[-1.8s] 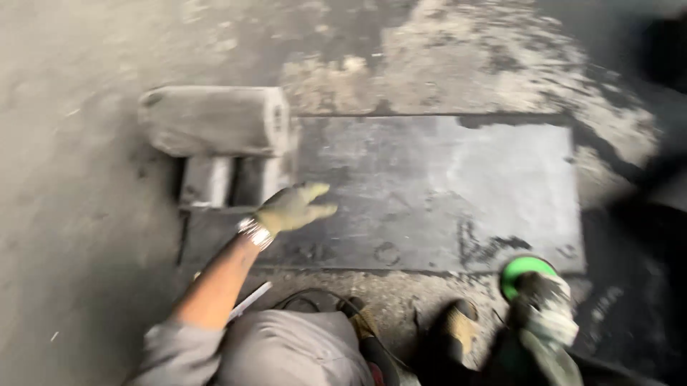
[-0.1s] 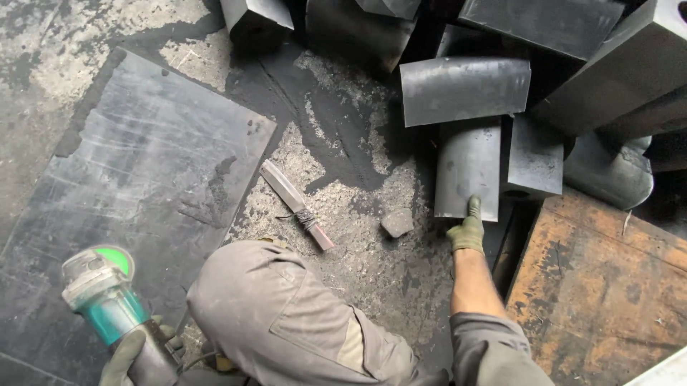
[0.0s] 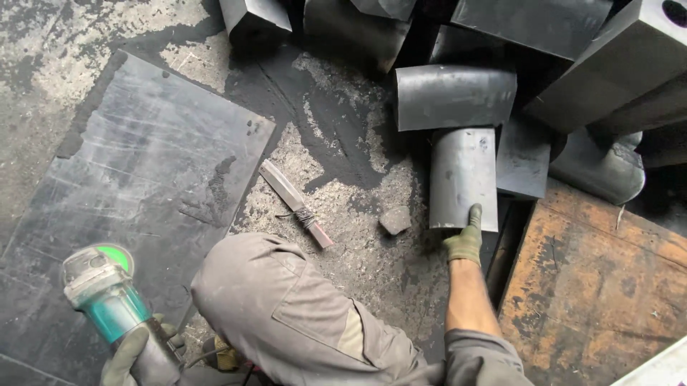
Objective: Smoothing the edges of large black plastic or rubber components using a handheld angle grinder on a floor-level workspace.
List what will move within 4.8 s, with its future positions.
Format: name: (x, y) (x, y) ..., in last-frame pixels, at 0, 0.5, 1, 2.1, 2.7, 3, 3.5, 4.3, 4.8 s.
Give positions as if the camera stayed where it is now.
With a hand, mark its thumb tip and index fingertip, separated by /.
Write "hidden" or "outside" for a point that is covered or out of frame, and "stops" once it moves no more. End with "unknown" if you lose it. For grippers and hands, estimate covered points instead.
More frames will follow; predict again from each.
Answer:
teal angle grinder with green disc: (114, 307) (109, 335) outside outside outside outside outside outside outside
black D-shaped rubber block with hole: (464, 179) (479, 223) (312, 218) (131, 303) (108, 327) (114, 319) (119, 341) stops
left hand: (140, 329)/(157, 316) (135, 362)/(158, 343) outside outside outside outside outside outside outside
right hand: (479, 206)/(467, 204) (499, 219)/(534, 229) (328, 248)/(358, 224) (172, 324)/(120, 309) (163, 375)/(125, 363) (163, 369)/(116, 361) (221, 382)/(220, 347) outside outside

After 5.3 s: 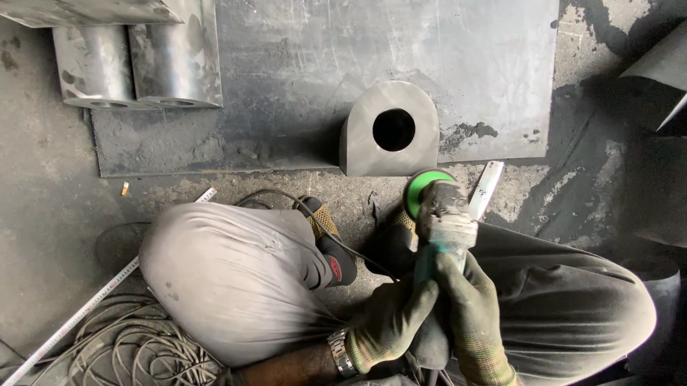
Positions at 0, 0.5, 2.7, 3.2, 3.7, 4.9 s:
teal angle grinder with green disc: (443, 252) (491, 255) (444, 231) (444, 231) (441, 231) (409, 228)
left hand: (422, 307)/(430, 290) (478, 313)/(475, 301) unknown
right hand: (440, 259)/(430, 245) (498, 269)/(484, 258) (449, 236)/(436, 230) (449, 240)/(441, 231) (443, 237)/(432, 231) (414, 237)/(408, 228)

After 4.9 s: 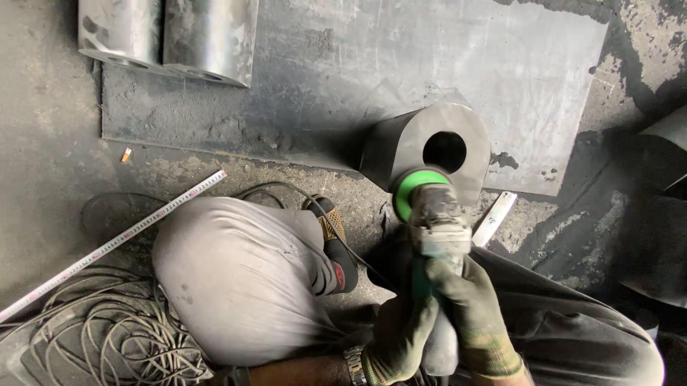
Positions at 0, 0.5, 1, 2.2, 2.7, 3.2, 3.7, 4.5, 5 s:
teal angle grinder with green disc: (438, 255) (438, 258) (437, 256) (491, 286) (426, 270) (420, 270) (436, 268) (436, 256) (463, 241)
right hand: (445, 267)/(435, 254) (446, 276)/(436, 259) (444, 272)/(436, 254) (496, 300)/(484, 281) (415, 284)/(407, 279) (414, 281)/(409, 273) (428, 281)/(419, 268) (431, 268)/(423, 260) (447, 255)/(439, 247)

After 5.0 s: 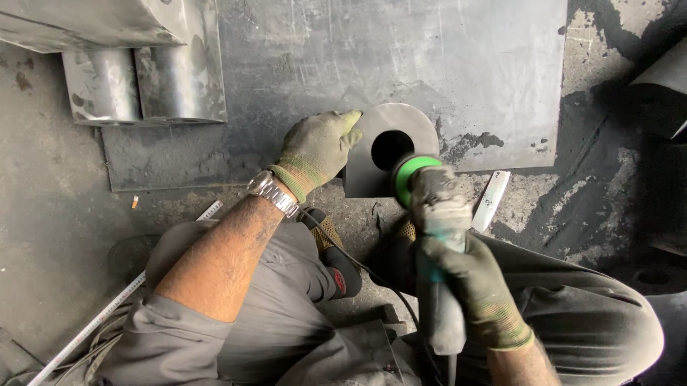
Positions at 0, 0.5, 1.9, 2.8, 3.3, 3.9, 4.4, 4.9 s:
teal angle grinder with green disc: (440, 236) (446, 224) (455, 282) (404, 281) (412, 274) (401, 262) (410, 276) (408, 279)
left hand: (361, 135)/(357, 115) (361, 135)/(357, 116) (365, 139)/(358, 104) (383, 140)/(388, 97) (381, 137)/(388, 95) (383, 137)/(388, 94) (370, 119)/(382, 102) (368, 116)/(379, 102)
right hand: (423, 252)/(420, 244) (434, 242)/(428, 232) (452, 296)/(448, 281) (389, 303)/(386, 289) (397, 290)/(394, 286) (394, 282)/(394, 269) (409, 292)/(407, 274) (401, 298)/(400, 281)

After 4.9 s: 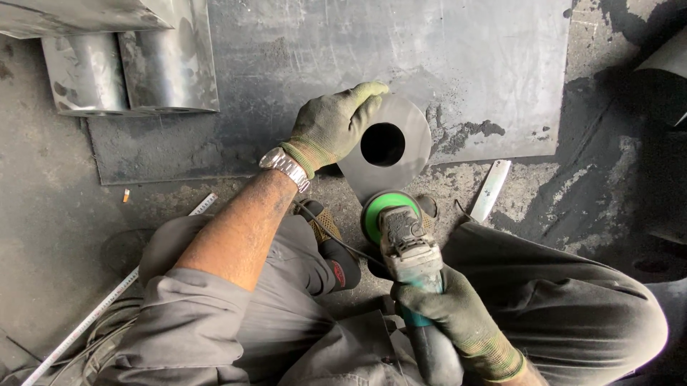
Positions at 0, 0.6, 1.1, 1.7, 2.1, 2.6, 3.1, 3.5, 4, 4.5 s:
teal angle grinder with green disc: (414, 273) (439, 247) (449, 233) (409, 269) (436, 256) (434, 269) (412, 283) (500, 246) (423, 279) (400, 281)
black D-shaped rubber block with hole: (382, 145) (380, 147) (382, 150) (374, 155) (374, 153) (374, 153) (373, 155) (371, 148) stops
left hand: (371, 105)/(382, 89) (368, 103)/(382, 91) (381, 102)/(386, 96) (390, 111)/(388, 107) (391, 109)/(387, 104) (389, 106)/(387, 101) (390, 107)/(388, 101) (372, 109)/(338, 83) (362, 145)/(358, 82) (371, 145)/(371, 90)
right hand: (408, 293)/(406, 276) (424, 271)/(421, 255) (434, 253)/(430, 241) (406, 286)/(403, 265) (425, 271)/(422, 259) (424, 286)/(421, 269) (406, 299)/(404, 278) (488, 261)/(480, 246) (414, 295)/(414, 282) (387, 301)/(386, 279)

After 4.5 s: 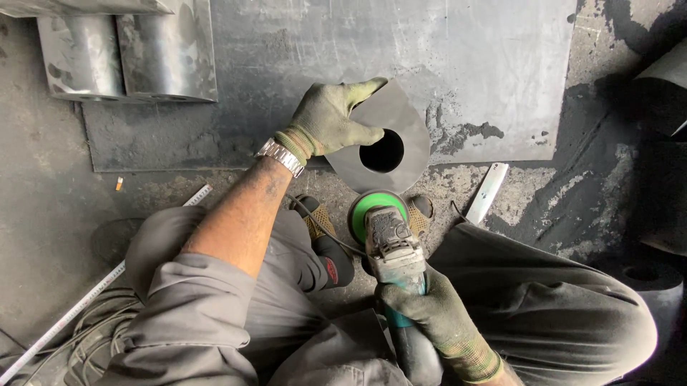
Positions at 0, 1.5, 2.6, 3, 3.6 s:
teal angle grinder with green disc: (399, 274) (435, 260) (404, 270) (409, 268) (410, 277)
left hand: (375, 137)/(377, 81) (376, 134)/(378, 77) (379, 102)/(380, 87) (377, 101)/(377, 87) (373, 101)/(373, 85)
right hand: (386, 294)/(385, 272) (422, 280)/(416, 267) (402, 283)/(399, 262) (407, 282)/(404, 264) (405, 296)/(401, 277)

